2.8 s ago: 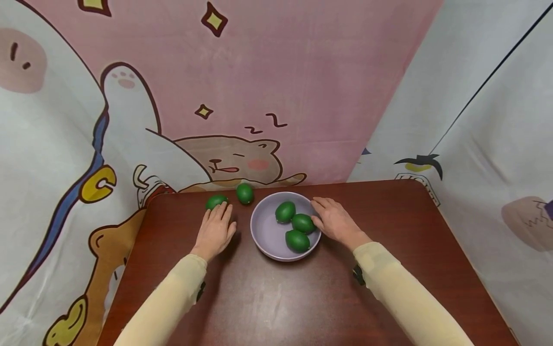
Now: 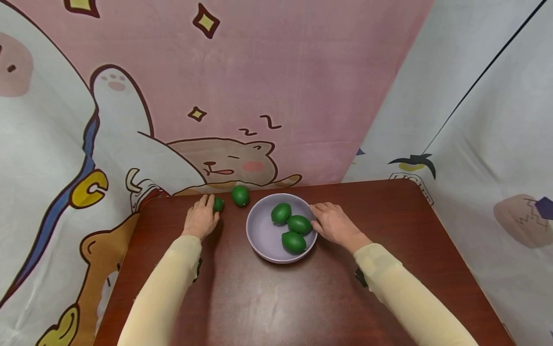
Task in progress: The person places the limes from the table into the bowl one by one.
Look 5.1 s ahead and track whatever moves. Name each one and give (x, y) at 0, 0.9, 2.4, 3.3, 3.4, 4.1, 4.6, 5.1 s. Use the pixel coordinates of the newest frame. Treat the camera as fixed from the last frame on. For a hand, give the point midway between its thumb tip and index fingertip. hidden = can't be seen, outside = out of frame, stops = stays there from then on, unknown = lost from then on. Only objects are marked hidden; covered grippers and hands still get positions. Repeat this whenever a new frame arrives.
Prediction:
left hand: (220, 204) (220, 208) (220, 210) (222, 211) (223, 211) (224, 209) (228, 208) (231, 208)

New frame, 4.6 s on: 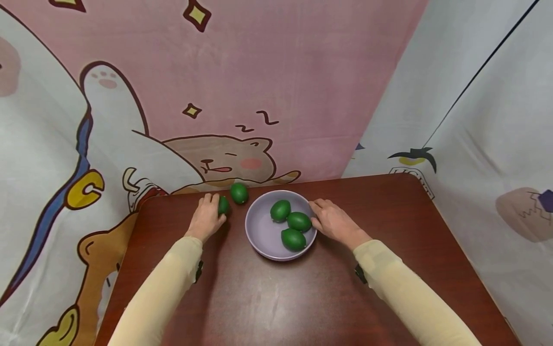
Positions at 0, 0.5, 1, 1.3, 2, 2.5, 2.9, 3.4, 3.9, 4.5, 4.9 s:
green lime: (221, 206) (224, 204) (227, 204) (229, 203) (232, 202) (236, 201) (239, 201) (243, 202) (248, 203) (253, 205) (256, 207)
left hand: (226, 206) (230, 206) (233, 204) (233, 203) (237, 202) (241, 201) (245, 200) (249, 202) (254, 203) (259, 205) (263, 207)

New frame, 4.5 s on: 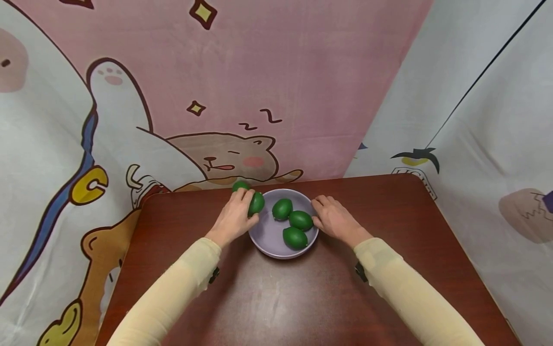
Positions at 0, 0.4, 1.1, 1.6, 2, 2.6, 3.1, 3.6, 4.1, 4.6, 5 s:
green lime: (256, 204) (258, 205) (263, 210) (264, 213) (266, 214) (268, 218) (269, 219) (271, 222) stops
left hand: (261, 203) (265, 205) (269, 210) (271, 212) (272, 215) (274, 219) (274, 221) (276, 223) stops

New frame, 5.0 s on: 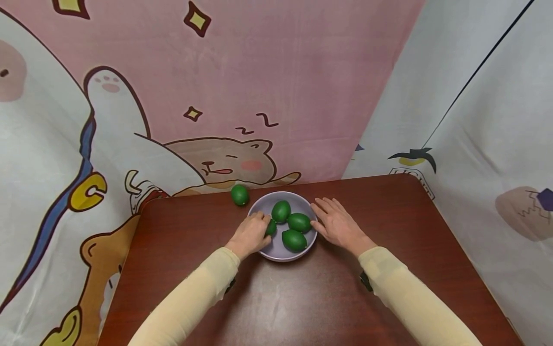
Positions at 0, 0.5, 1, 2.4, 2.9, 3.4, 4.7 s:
left hand: (275, 229) (274, 227) (269, 223) (252, 206) (249, 204) (246, 201) (250, 194)

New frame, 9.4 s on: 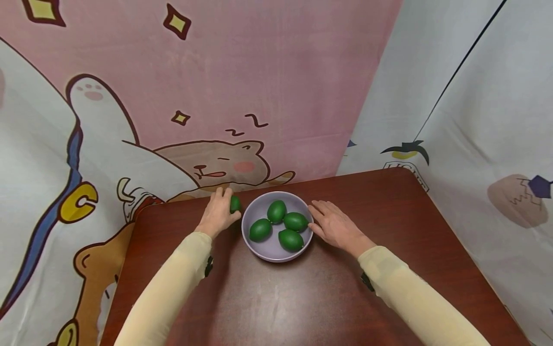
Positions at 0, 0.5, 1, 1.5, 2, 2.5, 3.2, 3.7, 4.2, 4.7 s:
green lime: (233, 205) (235, 203) (238, 202) (243, 202) (247, 203) (250, 206) (255, 210) (258, 213) (261, 216) (263, 220)
left hand: (241, 203) (244, 202) (248, 201) (253, 202) (256, 203) (259, 205) (264, 211) (267, 214) (270, 216) (272, 221)

